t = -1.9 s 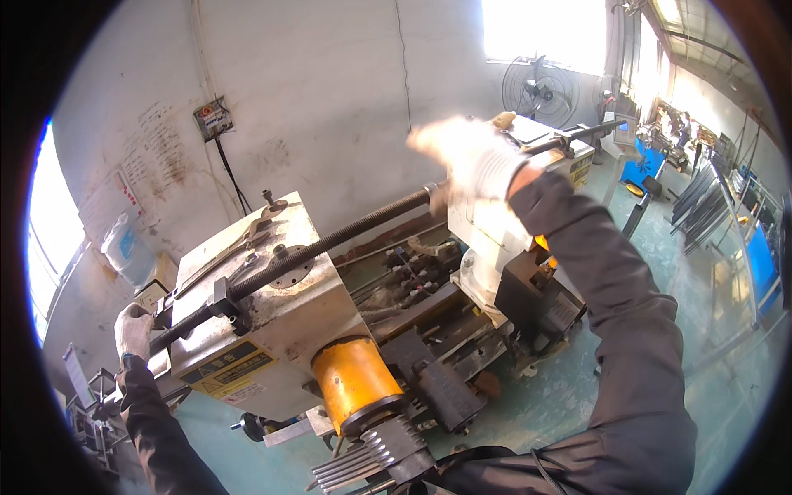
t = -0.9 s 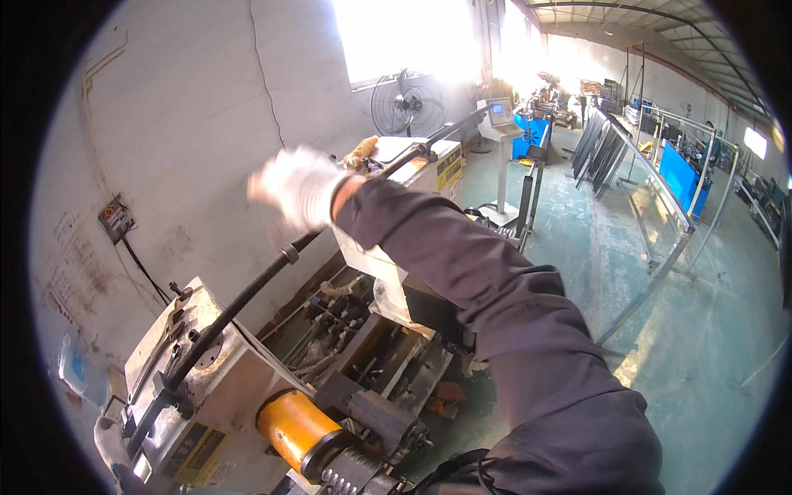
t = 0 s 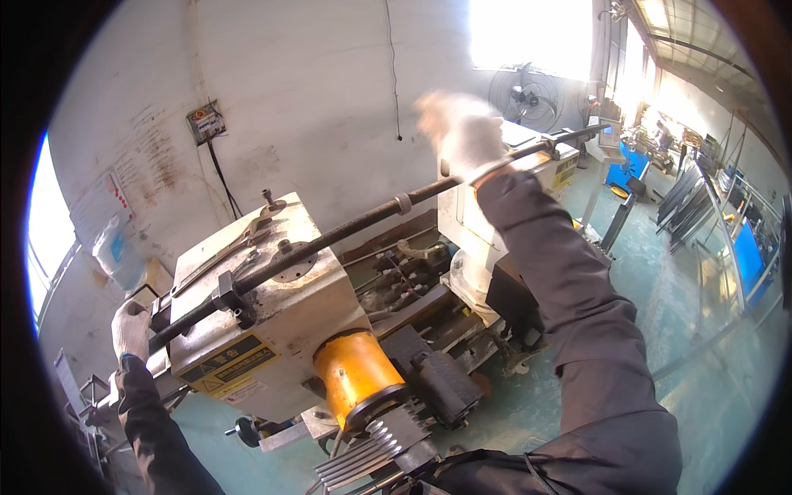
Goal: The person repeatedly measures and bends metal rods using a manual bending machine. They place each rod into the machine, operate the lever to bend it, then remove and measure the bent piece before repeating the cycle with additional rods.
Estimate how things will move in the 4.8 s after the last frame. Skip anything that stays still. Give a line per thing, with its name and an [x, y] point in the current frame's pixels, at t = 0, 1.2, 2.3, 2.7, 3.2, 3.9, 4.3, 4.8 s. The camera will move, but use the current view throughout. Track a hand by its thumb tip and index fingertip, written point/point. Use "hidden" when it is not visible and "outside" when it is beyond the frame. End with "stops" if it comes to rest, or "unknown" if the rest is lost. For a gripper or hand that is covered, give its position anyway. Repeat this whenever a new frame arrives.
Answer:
steel hex nut: [403, 203] [384, 211] [371, 217] [363, 219] [355, 226] [347, 232] [339, 239] [331, 238]
right hand: [405, 147]/[405, 118] [387, 181]/[378, 143] [372, 186]/[362, 140] [362, 192]/[354, 161] [358, 185]/[355, 149] [336, 208]/[330, 181] [334, 209]/[322, 177] [326, 218]/[318, 185]

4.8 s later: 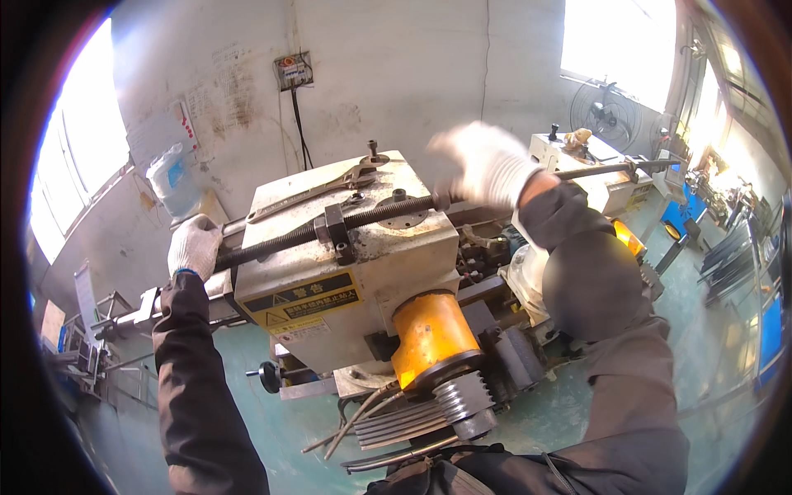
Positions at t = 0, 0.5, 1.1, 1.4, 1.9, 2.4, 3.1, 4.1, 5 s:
steel hex nut: [442, 199] [434, 201] [425, 203] [420, 204] [413, 207] [402, 208] [390, 211] [373, 215] [357, 220]
right hand: [443, 179]/[440, 147] [433, 166]/[438, 131] [419, 199]/[423, 157] [420, 212]/[414, 172] [409, 187]/[403, 130] [408, 173]/[402, 131] [394, 172]/[387, 128] [379, 186]/[367, 147] [349, 172]/[345, 148]

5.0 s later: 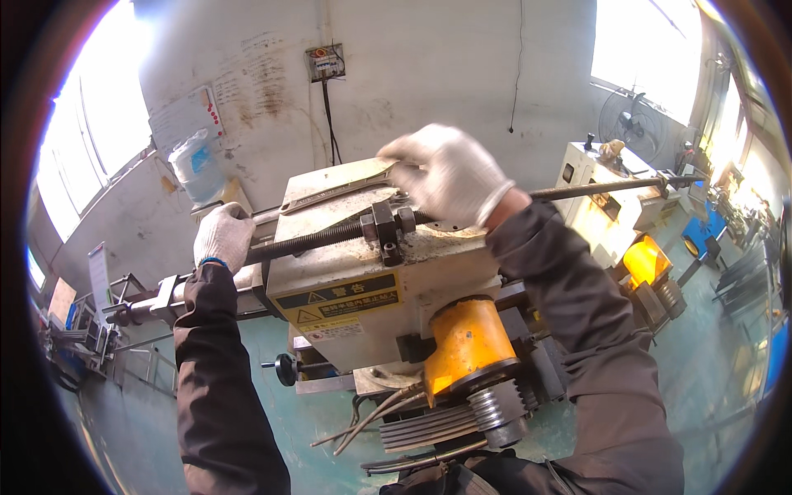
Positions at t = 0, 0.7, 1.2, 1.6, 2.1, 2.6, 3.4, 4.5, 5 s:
large adjustable wrench: [346, 189] [346, 189] [346, 189] [346, 189] [345, 189] [340, 105] [373, 119] [367, 176] [456, 166]
left hand: [248, 220]/[243, 221] [248, 219]/[244, 220] [248, 220]/[244, 222] [247, 219]/[244, 221] [249, 217]/[245, 220] [248, 218]/[245, 221] [253, 218]/[253, 217] [254, 212]/[252, 211] [257, 209]/[256, 209]
right hand: [400, 169]/[394, 143] [410, 217]/[387, 181] [434, 135]/[434, 102] [401, 217]/[391, 187] [373, 178]/[352, 170] [367, 126]/[360, 123] [349, 73]/[345, 104] [350, 5]/[336, 41] [545, 18]/[526, 94]

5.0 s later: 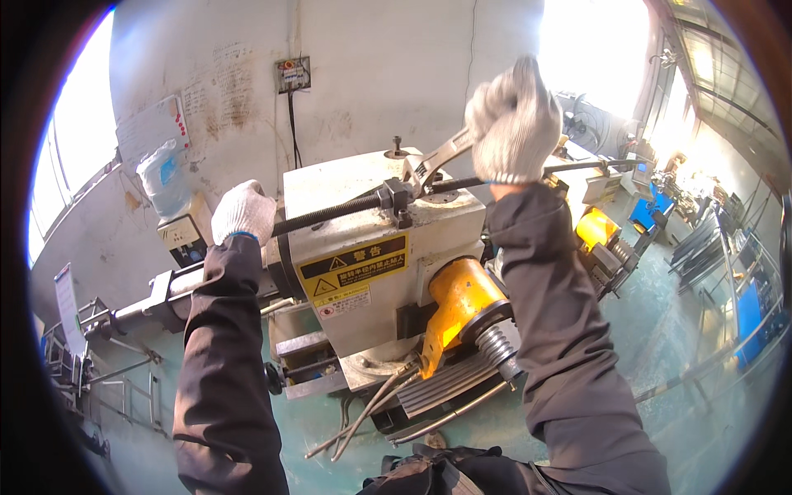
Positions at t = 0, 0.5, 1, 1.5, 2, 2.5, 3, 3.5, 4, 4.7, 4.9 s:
large adjustable wrench: [460, 144] [464, 184] [448, 192] [385, 105] [373, 170] stops
green and black tape measure: hidden hidden hidden hidden hidden [445, 351] [505, 409] [545, 402] [541, 403] [645, 295] [647, 283]
left hand: [263, 197]/[259, 198] [269, 194]/[262, 196] [271, 196]/[264, 198] [266, 199]/[260, 202] [231, 196]/[233, 193] [442, 355]/[436, 318] [508, 426]/[513, 381] [559, 422]/[535, 381] [562, 418]/[529, 388] [480, 432]/[476, 432] [496, 419]/[495, 419]
right hand: [530, 54]/[516, 96] [561, 159]/[528, 199] [528, 189]/[495, 211] [350, 94]/[351, 105] [304, 191]/[308, 171] [454, 361]/[452, 350] [510, 425]/[490, 408] [541, 397]/[533, 399] [538, 409]/[534, 404] [635, 282]/[630, 283] [637, 273]/[631, 272]

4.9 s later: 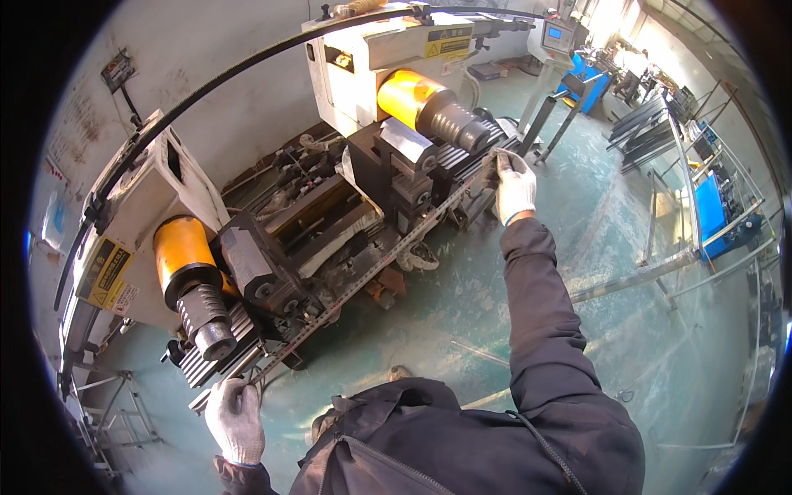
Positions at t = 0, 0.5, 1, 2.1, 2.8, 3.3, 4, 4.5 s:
dark open-end wrench: hidden hidden hidden hidden hidden hidden [73, 234] [107, 188]
green and black tape measure: [493, 171] [490, 158] [477, 165] [474, 169] [474, 170] [485, 171] [247, 479] [236, 479]
left hand: [249, 394]/[246, 393] [253, 378]/[250, 379] [224, 382]/[221, 384] [210, 370]/[208, 370] [211, 368]/[207, 367] [246, 384]/[238, 384] [230, 464]/[239, 466] [218, 469]/[227, 467]
right hand: [500, 152]/[492, 152] [492, 144]/[490, 141] [503, 137]/[500, 134] [505, 134]/[503, 131] [504, 133]/[504, 130] [519, 131]/[515, 135] [77, 231]/[73, 222] [114, 190]/[112, 191]

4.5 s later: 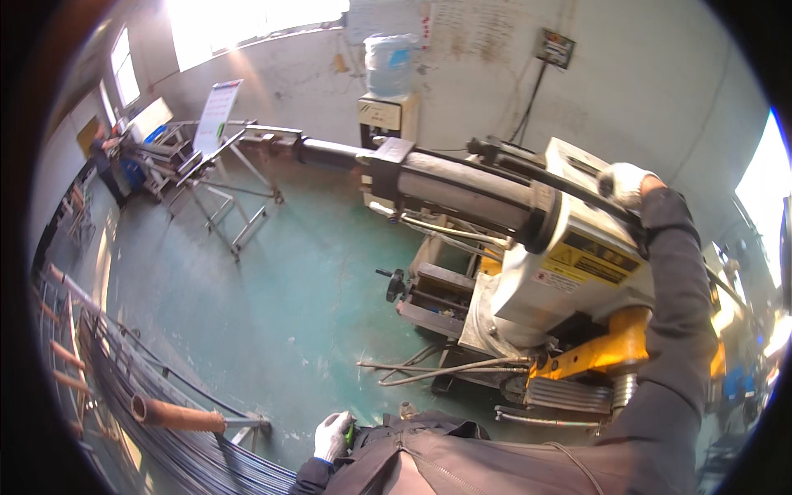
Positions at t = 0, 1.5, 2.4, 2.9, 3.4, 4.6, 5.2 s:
dark open-end wrench: [604, 186] [297, 266] [323, 230] [412, 170] [462, 159] [488, 215] [491, 264]
green and black tape measure: [348, 434] [215, 247] [318, 160] [381, 146] [445, 151] hidden hidden
left hand: [344, 412]/[351, 417] [221, 235]/[222, 241] [329, 157]/[325, 162] [392, 146]/[387, 150] [454, 154]/[453, 160] [506, 198]/[504, 198] [495, 189]/[495, 189]
right hand: [612, 202]/[603, 193] [304, 253]/[301, 252] [316, 230]/[314, 232] [404, 169]/[404, 177] [451, 156]/[451, 164] [490, 213]/[485, 217] [490, 263]/[484, 269]

